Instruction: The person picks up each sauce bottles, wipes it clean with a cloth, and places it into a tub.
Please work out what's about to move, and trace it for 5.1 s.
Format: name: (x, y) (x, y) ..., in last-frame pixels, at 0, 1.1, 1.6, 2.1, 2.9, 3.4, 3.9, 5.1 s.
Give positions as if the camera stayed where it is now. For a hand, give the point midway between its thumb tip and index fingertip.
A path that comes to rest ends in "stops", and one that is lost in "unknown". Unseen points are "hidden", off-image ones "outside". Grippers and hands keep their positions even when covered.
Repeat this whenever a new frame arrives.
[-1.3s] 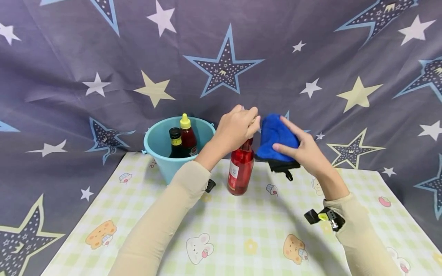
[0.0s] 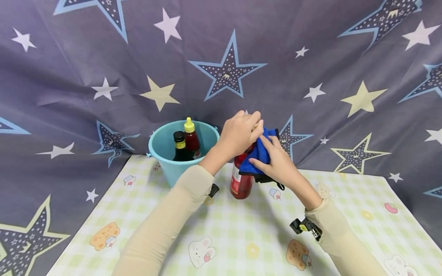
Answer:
blue cleaning cloth: (260, 158) (261, 168) (259, 182) (257, 189) (260, 194) (276, 166) (269, 139) (260, 155)
right hand: (248, 146) (250, 156) (249, 167) (246, 177) (247, 183) (267, 156) (264, 127) (248, 147)

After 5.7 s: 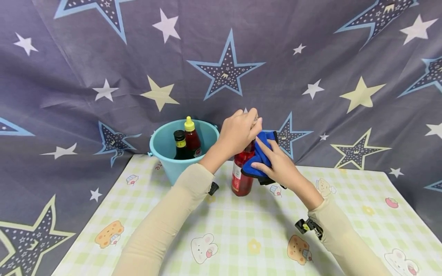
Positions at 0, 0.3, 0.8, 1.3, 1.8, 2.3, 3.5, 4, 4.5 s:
blue cleaning cloth: (262, 158) (261, 160) (262, 164) (260, 175) (260, 180) (259, 187) (278, 136) (260, 142) (259, 151)
right hand: (248, 150) (249, 152) (249, 156) (249, 165) (248, 171) (246, 178) (272, 124) (250, 133) (247, 144)

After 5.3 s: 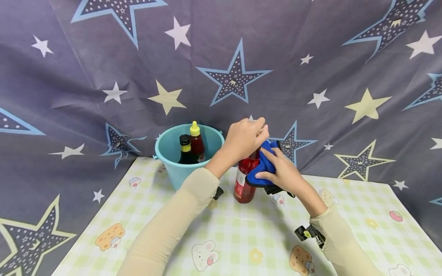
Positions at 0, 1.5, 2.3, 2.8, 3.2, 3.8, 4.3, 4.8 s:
blue cleaning cloth: (266, 167) (265, 180) (261, 191) (257, 196) (256, 197) (262, 198) (266, 202) (272, 207)
right hand: (253, 161) (253, 169) (249, 180) (246, 187) (247, 191) (249, 192) (253, 195) (259, 197)

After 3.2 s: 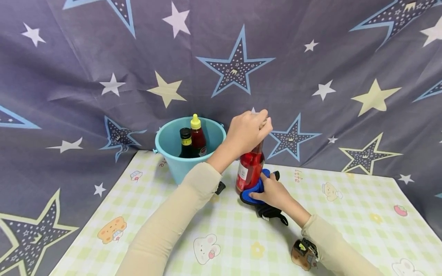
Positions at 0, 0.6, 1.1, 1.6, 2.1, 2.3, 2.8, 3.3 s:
red glass sauce bottle: (251, 165) (250, 166) (251, 166) (252, 166) (251, 167) (252, 167) (249, 161) (228, 127)
blue cleaning cloth: (258, 192) (264, 193) (268, 196) (275, 202) (276, 195) (277, 197) (278, 199) (273, 203)
left hand: (259, 124) (259, 124) (260, 120) (261, 122) (257, 123) (256, 124) (248, 108) (225, 45)
right hand: (248, 185) (251, 186) (255, 189) (261, 191) (264, 186) (264, 187) (267, 189) (262, 193)

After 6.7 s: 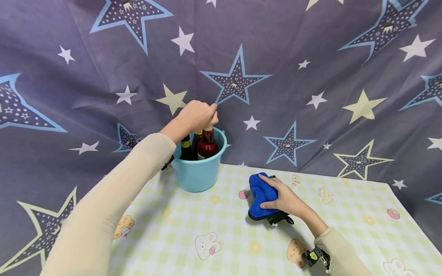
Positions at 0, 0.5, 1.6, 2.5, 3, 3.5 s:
blue cleaning cloth: (264, 198) (265, 198) (264, 194) (282, 186) (283, 193) (284, 194)
right hand: (254, 188) (253, 189) (253, 185) (274, 174) (277, 183) (278, 184)

